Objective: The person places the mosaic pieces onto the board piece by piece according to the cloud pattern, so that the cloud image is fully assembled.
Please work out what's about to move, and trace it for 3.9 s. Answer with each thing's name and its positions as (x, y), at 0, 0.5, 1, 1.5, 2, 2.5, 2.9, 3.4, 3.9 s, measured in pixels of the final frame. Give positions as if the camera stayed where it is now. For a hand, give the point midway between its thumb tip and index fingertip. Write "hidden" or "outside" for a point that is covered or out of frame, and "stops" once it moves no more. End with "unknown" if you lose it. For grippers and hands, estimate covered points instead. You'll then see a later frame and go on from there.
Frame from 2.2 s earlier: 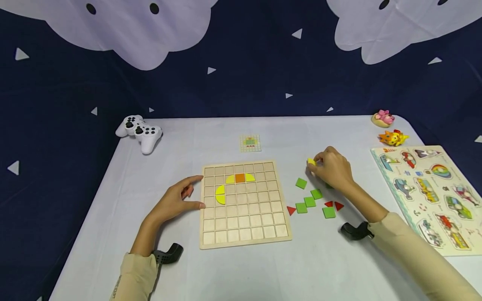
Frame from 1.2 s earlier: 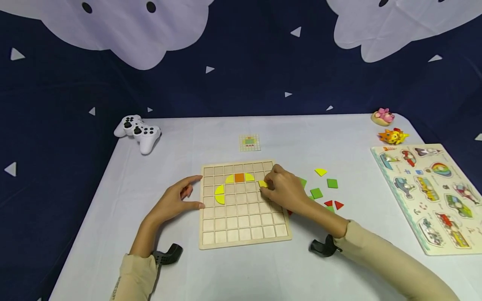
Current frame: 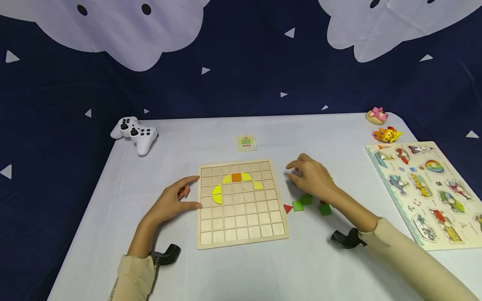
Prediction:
yellow quarter-circle tile: (317, 171) (317, 171) (314, 173) (310, 172) (312, 171) (313, 170) (315, 169) (314, 170) (292, 178)
right hand: (290, 173) (325, 172) (320, 180) (314, 173) (313, 173) (316, 172) (318, 172) (317, 173) (295, 181)

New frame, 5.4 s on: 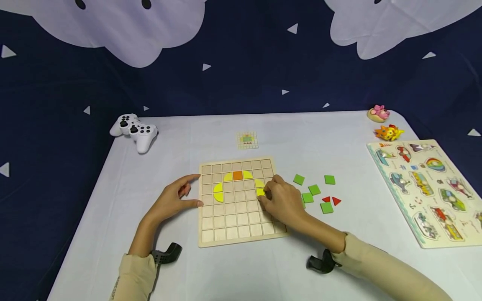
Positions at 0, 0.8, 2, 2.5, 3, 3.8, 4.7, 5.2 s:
green square tile: (299, 180) (300, 179) (276, 180) (250, 185) (233, 187) (228, 188) stops
right hand: (263, 198) (297, 180) (279, 184) (254, 187) (237, 188) (230, 189) (299, 189) (318, 191)

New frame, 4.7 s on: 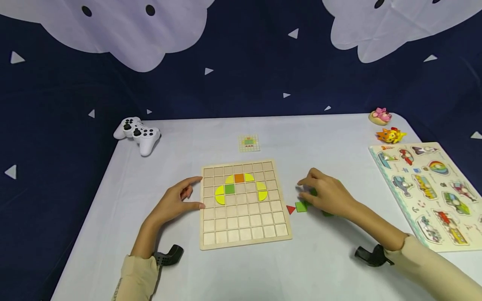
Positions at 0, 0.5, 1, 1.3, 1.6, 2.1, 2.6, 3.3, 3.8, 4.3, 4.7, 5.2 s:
green square tile: (313, 192) (316, 192) (313, 191) (306, 188) (287, 189) (253, 191) (239, 188) stops
green square tile: (331, 182) (331, 182) (331, 182) (331, 182) (331, 182) (331, 182) (331, 182) (331, 182) (332, 181) (332, 181) (333, 181) (321, 180)
right hand: (300, 191) (319, 194) (315, 194) (310, 191) (291, 191) (257, 193) (243, 189) (254, 188) (302, 184) (328, 182) (335, 185) (323, 183)

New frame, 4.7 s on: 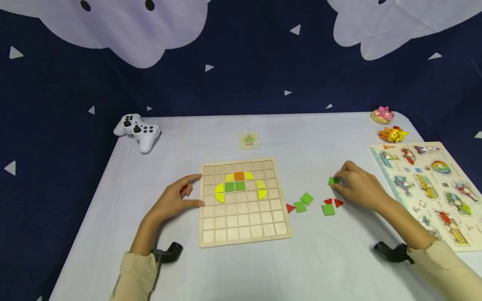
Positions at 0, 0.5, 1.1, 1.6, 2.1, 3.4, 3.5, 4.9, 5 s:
green square tile: (334, 181) (321, 179) (281, 179) (256, 183) (249, 184) stops
green square tile: (300, 207) (300, 207) (300, 207) (300, 207) (300, 207) (300, 206) (300, 206) (262, 199) (255, 199)
right hand: (335, 184) (323, 182) (283, 181) (257, 186) (251, 186) (303, 208) (304, 208) (264, 200) (259, 200)

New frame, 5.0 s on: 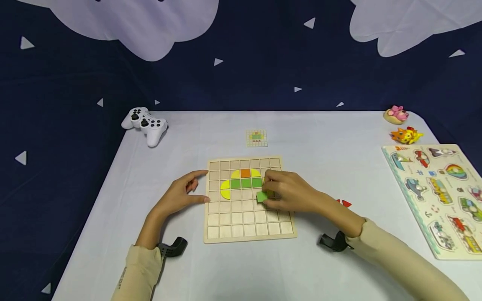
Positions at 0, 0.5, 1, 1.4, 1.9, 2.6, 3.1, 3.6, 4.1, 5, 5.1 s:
green square tile: (261, 197) (242, 194) (237, 194) stops
green square tile: (315, 199) (315, 199) (315, 199) (315, 199) (315, 199) (315, 198) (313, 196) (305, 194) (279, 195) (247, 194) (247, 193)
right hand: (265, 198) (245, 196) (240, 196) (237, 197) (256, 190) (313, 199) (317, 202) (309, 199) (283, 198) (250, 196) (249, 196)

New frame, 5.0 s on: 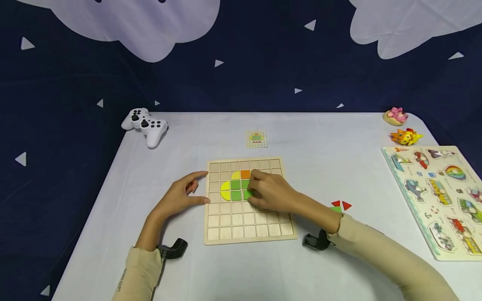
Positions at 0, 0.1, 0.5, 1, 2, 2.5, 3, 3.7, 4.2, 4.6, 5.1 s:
green square tile: (337, 209) (337, 209) (337, 209) (337, 209) (337, 210) (338, 211) (324, 206) (273, 196) (258, 194) stops
right hand: (250, 196) (249, 196) (249, 197) (271, 195) (331, 211) (336, 214) (324, 208) (273, 197) (258, 197) (258, 197) (281, 195)

